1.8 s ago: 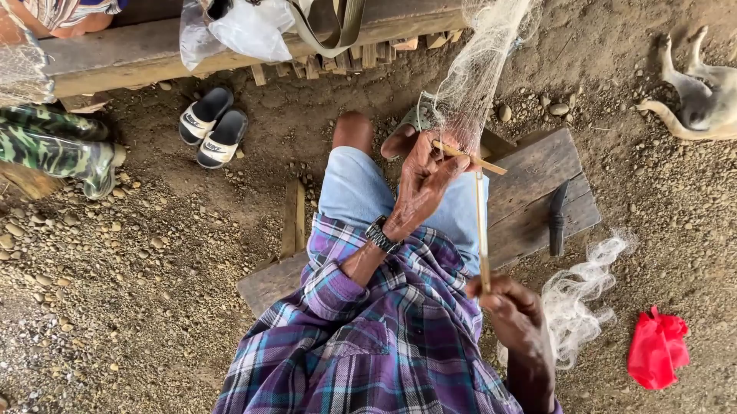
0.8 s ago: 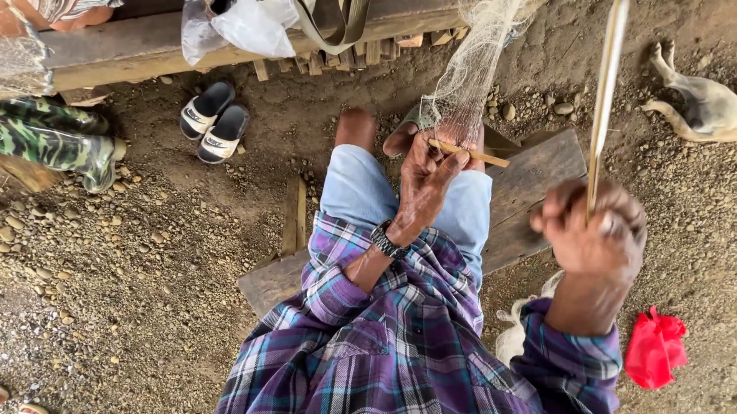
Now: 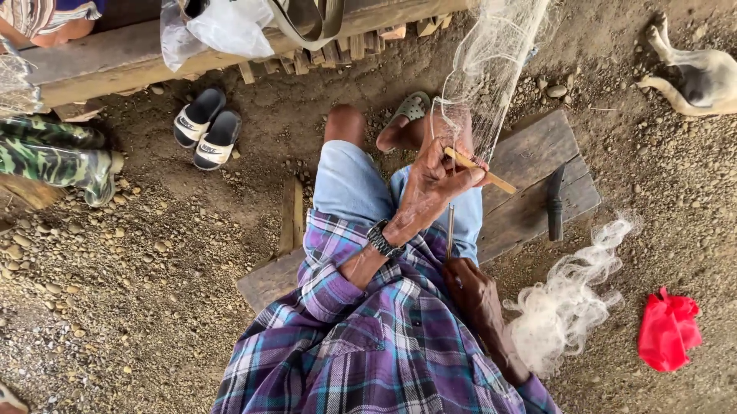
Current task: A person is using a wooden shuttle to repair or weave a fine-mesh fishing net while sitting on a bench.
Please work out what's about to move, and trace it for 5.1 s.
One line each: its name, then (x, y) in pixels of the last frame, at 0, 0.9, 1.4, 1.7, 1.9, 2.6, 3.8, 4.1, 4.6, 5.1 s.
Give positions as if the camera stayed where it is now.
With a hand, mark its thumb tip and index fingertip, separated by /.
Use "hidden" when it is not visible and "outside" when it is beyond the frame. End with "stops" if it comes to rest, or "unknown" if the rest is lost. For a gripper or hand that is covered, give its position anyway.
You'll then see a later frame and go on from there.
long wooden netting shuttle with white line: (450, 236) (453, 215) (446, 222) (449, 219) (464, 223) (523, 234) (480, 221) (478, 239) (474, 268) (488, 267)
short flat wooden gauge stick: (480, 170) (431, 148) (412, 146) (411, 149) (416, 149) (430, 133) (438, 148) (435, 143) (434, 138) (438, 133)
white fine-mesh fishing net: (489, 69) (464, 26) (455, 34) (451, 42) (451, 43) (447, 54) (436, 79) (440, 61) (435, 47) (445, 47)
left hand: (483, 173)/(473, 153) (437, 149)/(424, 147) (410, 147)/(393, 135) (408, 153)/(393, 143) (414, 145)/(398, 138) (438, 126)/(415, 122) (437, 151)/(423, 139) (437, 142)/(421, 115) (431, 136)/(422, 110) (430, 129)/(427, 107)
right hand: (442, 271)/(445, 271) (495, 260)/(494, 259) (485, 249)/(483, 245) (469, 229)/(466, 222) (485, 231)/(479, 224) (553, 220)/(541, 211) (483, 238)/(476, 221) (513, 255)/(502, 248) (488, 309)/(472, 289) (492, 285)/(490, 280)

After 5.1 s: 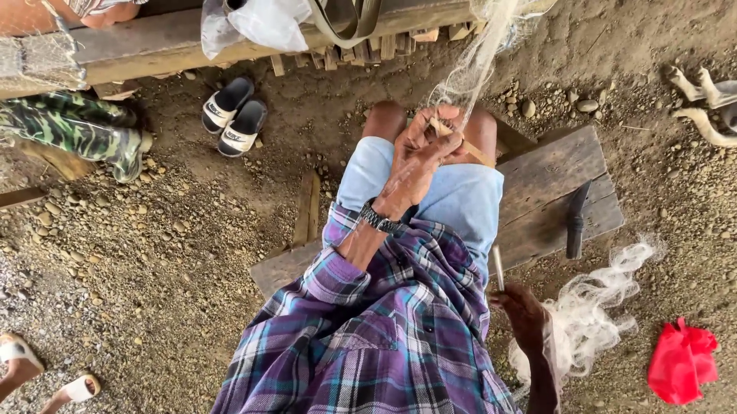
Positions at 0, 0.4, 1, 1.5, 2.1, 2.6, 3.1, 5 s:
long wooden netting shuttle with white line: (500, 279) (497, 283) (510, 225) (534, 112) (450, 79) (511, 273) (485, 294) hidden
short flat wooden gauge stick: (463, 143) (456, 152) (412, 157) (421, 157) (427, 147) (460, 131) (505, 143) (534, 167)
white fine-mesh fishing net: (478, 58) (466, 56) (447, 53) (458, 52) (455, 50) (464, 49) (510, 66) (541, 81)
left hand: (455, 138)/(454, 115) (446, 144)/(445, 127) (404, 147)/(406, 132) (414, 152)/(408, 130) (431, 145)/(426, 128) (454, 127)/(446, 122) (487, 140)/(480, 140) (518, 154)/(510, 151)
right hand: (502, 298)/(500, 292) (503, 297)/(503, 293) (645, 227)/(645, 210) (487, 129)/(487, 118) (442, 137)/(452, 134) (532, 294)/(528, 286) (491, 310)/(489, 305) (528, 300)/(527, 299)

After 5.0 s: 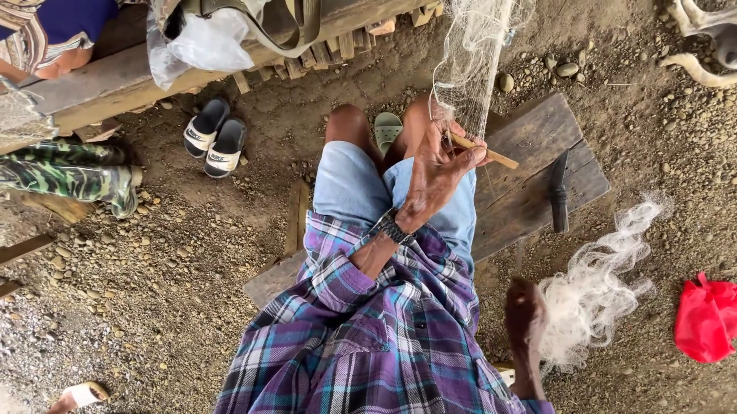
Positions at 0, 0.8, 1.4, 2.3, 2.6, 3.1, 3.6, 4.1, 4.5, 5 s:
long wooden netting shuttle with white line: hidden (457, 119) (485, 104) (489, 107) (461, 114) (432, 93) (452, 158) (487, 284) (485, 283) (480, 284)
short flat wooden gauge stick: (484, 152) (419, 154) (411, 152) (416, 152) (412, 151) (415, 145) (429, 132) (487, 148) (500, 157) (495, 163)
white fine-mesh fishing net: (474, 63) (414, 53) (407, 60) (415, 61) (409, 62) (425, 57) (422, 52) (473, 60) (486, 65) (491, 68)
left hand: (465, 142)/(459, 139) (417, 158)/(401, 134) (427, 149)/(410, 123) (413, 152)/(404, 136) (422, 147)/(404, 118) (423, 154)/(408, 126) (432, 133)/(418, 118) (462, 165)/(457, 131) (469, 152)/(478, 142) (489, 167)/(491, 159)
right hand: (516, 283)/(516, 282) (464, 144)/(454, 134) (449, 128)/(455, 122) (454, 124)/(459, 120) (451, 128)/(451, 129) (431, 146)/(438, 138) (457, 198)/(468, 177) (491, 305)/(490, 302) (483, 297)/(479, 296) (479, 300)/(472, 297)

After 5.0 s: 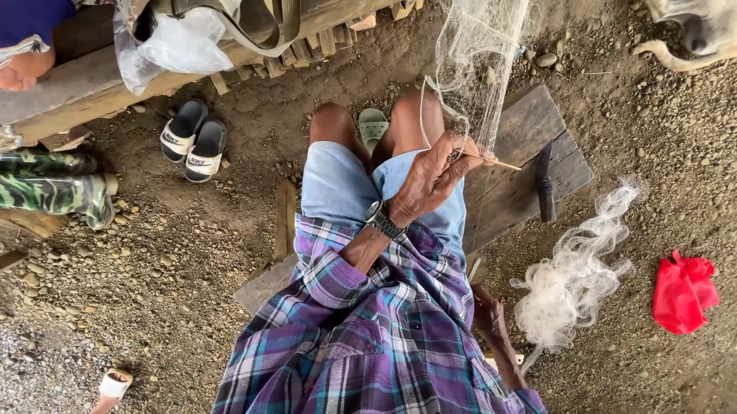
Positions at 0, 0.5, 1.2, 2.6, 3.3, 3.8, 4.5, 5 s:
long wooden netting shuttle with white line: (472, 276) (481, 265) (551, 237) (459, 66) (438, 80) (528, 271) (523, 368) (478, 270)
short flat wooden gauge stick: (488, 160) (487, 156) (460, 150) (442, 146) (422, 128) (430, 138) (460, 146) (486, 175)
white fine-mesh fishing net: (481, 63) (478, 49) (451, 45) (429, 46) (421, 42) (412, 53) (444, 58) (473, 67)
left hand: (482, 164)/(483, 156) (465, 152)/(475, 148) (471, 153)/(445, 121) (438, 144)/(418, 123) (427, 132)/(412, 115) (409, 159)/(393, 125) (450, 154)/(441, 128) (482, 179)/(465, 157)
right hand: (472, 292)/(465, 289) (474, 283)/(469, 281) (536, 254)/(542, 250) (448, 122)/(452, 119) (428, 157)/(445, 129) (502, 315)/(496, 300) (520, 393)/(513, 401) (476, 293)/(471, 289)

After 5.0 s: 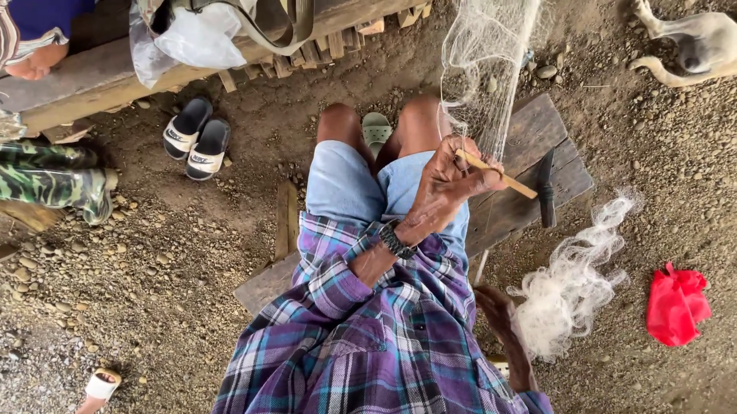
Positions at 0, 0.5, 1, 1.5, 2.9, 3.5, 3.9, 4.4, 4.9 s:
long wooden netting shuttle with white line: (479, 274) (615, 222) (455, 109) (455, 88) (387, 94) (468, 279) (469, 276) (470, 283) (479, 273)
short flat wooden gauge stick: (496, 174) (436, 159) (392, 156) (387, 145) (395, 143) (388, 128) (399, 130) (406, 127) (455, 130)
white fine-mesh fishing net: (487, 69) (439, 54) (404, 41) (400, 38) (408, 42) (386, 45) (399, 51) (402, 52) (449, 55)
left hand: (492, 177)/(477, 155) (433, 160)/(422, 139) (392, 155)/(388, 118) (391, 149)/(385, 110) (403, 142)/(395, 110) (386, 129)/(376, 112) (397, 132)/(384, 119) (405, 131)/(392, 122) (450, 133)/(439, 128)
right hand: (476, 296)/(472, 293) (614, 244)/(618, 229) (454, 141)/(452, 128) (439, 111)/(434, 114) (412, 141)/(414, 127) (489, 297)/(484, 291) (483, 302)/(475, 296) (482, 304)/(475, 305) (482, 296)/(473, 301)

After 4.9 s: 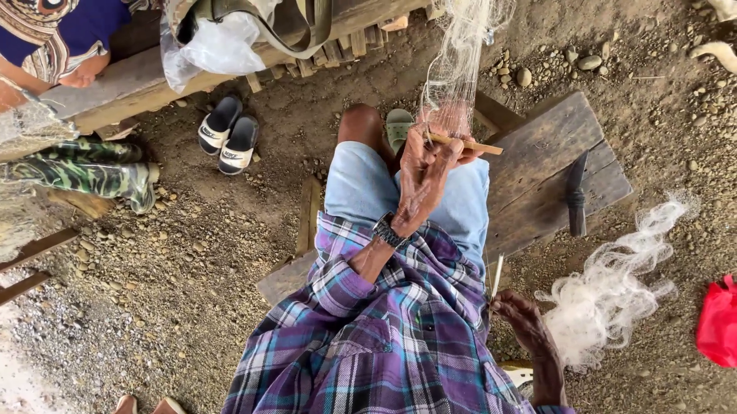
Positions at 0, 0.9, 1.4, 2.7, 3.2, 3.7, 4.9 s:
long wooden netting shuttle with white line: (496, 282) (489, 267) (518, 258) (504, 104) (511, 106) (505, 109) (494, 111)
short flat wooden gauge stick: (463, 143) (487, 157) (499, 166) (424, 152) (429, 154) (425, 155) (420, 154)
white fine-mesh fishing net: (457, 64) (480, 68) (491, 70) (428, 63) (433, 66) (430, 67) (421, 69)
left hand: (457, 145)/(447, 139) (482, 156)/(467, 145) (505, 174)/(487, 151) (429, 155)/(419, 139) (436, 160)/(426, 140) (428, 157)/(416, 146) (423, 156)/(411, 145)
right hand: (498, 306)/(489, 310) (489, 295)/(485, 293) (507, 280)/(506, 276) (469, 128)/(473, 127) (477, 128)/(479, 127) (473, 128)/(474, 129) (467, 129)/(467, 130)

